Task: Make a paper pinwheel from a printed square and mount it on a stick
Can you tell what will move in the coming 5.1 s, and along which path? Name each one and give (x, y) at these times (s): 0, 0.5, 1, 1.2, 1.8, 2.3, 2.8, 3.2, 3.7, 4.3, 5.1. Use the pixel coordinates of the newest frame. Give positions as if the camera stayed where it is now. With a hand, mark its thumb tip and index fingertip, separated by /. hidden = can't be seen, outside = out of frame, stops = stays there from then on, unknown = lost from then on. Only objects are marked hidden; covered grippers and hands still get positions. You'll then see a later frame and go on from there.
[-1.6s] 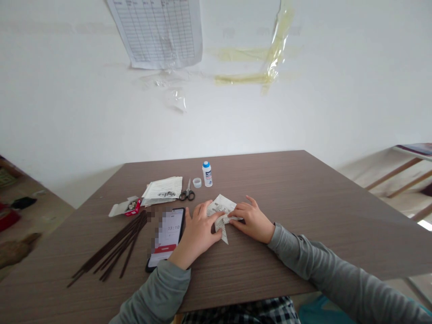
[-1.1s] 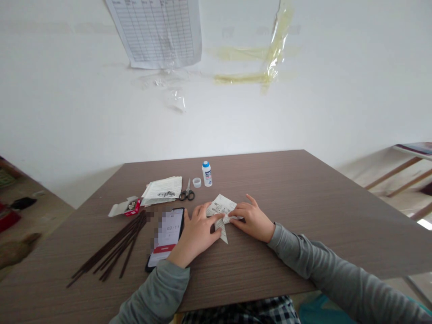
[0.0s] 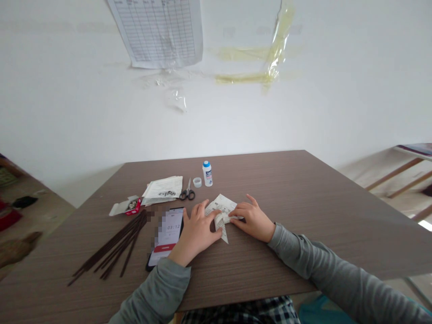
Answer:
left hand: (218, 230)/(220, 213) (217, 229)/(222, 216) (217, 228)/(222, 219) (216, 229)/(221, 215) (217, 228)/(222, 218) (216, 228)/(224, 216) (215, 228)/(223, 216) (217, 228)/(223, 218) (217, 229)/(223, 217) (215, 227)/(222, 216) (209, 221)/(212, 208)
right hand: (231, 219)/(227, 221) (229, 219)/(226, 221) (230, 219)/(226, 220) (230, 219)/(226, 220) (230, 219)/(226, 221) (230, 219)/(226, 221) (230, 219)/(226, 221) (230, 219)/(227, 220) (230, 219)/(227, 221) (230, 219)/(227, 220) (238, 207)/(228, 208)

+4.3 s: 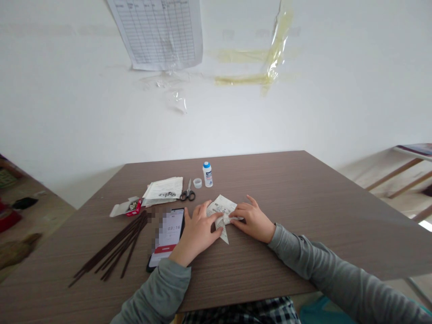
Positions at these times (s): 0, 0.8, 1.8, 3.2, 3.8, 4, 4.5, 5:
left hand: (216, 228)/(222, 217) (210, 222)/(212, 208) (216, 225)/(220, 210) (217, 226)/(222, 215) (216, 226)/(221, 216) (215, 226)/(221, 216) (211, 229)/(217, 217) (209, 231)/(216, 217)
right hand: (231, 220)/(227, 221) (239, 208)/(229, 208) (231, 223)/(226, 216) (233, 216)/(223, 213) (235, 215)/(227, 211) (237, 200)/(229, 195) (214, 184)/(211, 171) (204, 181)/(204, 172)

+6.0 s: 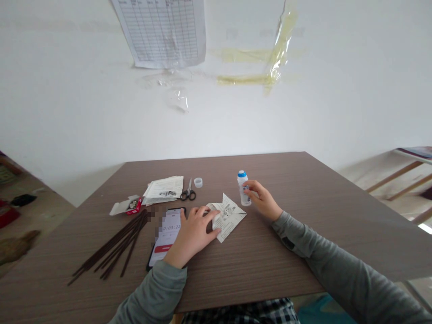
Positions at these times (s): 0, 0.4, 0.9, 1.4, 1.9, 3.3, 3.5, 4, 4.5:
white glue bottle with blue top: (244, 188) (242, 187) (239, 196) (235, 196) (234, 199) (232, 202) (234, 199) (236, 196) (245, 190)
left hand: (214, 229)/(220, 213) (218, 229)/(220, 216) (221, 230)/(222, 216) (224, 233)/(225, 218) stops
right hand: (242, 190)/(241, 186) (245, 191)/(235, 184) (242, 198)/(232, 189) (230, 205)/(233, 207) (227, 209)/(232, 210) (226, 210)/(234, 211) (228, 207)/(235, 209) (240, 198)/(233, 186) (243, 193)/(239, 182)

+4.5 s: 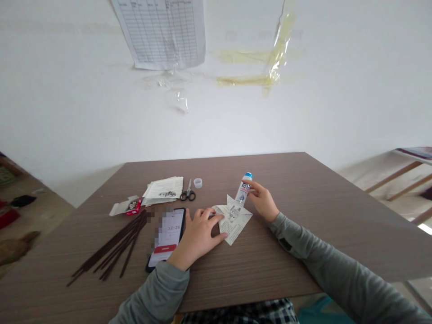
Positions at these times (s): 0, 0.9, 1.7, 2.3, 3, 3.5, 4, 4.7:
printed paper pinwheel: (232, 219) (229, 219) (222, 217) (221, 217) (223, 215) stops
white glue bottle with blue top: (244, 190) (240, 186) (215, 176) (208, 175) stops
left hand: (224, 234)/(225, 219) (220, 235)/(224, 220) (210, 231)/(216, 217) (209, 230)/(214, 216) (211, 229)/(216, 216) (218, 228)/(221, 216) (219, 227)/(221, 216) (218, 229)/(221, 213)
right hand: (242, 193)/(238, 182) (241, 190)/(232, 186) (215, 180)/(209, 178) (209, 179)/(202, 177) (227, 198)/(222, 199) (232, 234)/(231, 227) (231, 228)/(228, 224) (232, 216)/(227, 215)

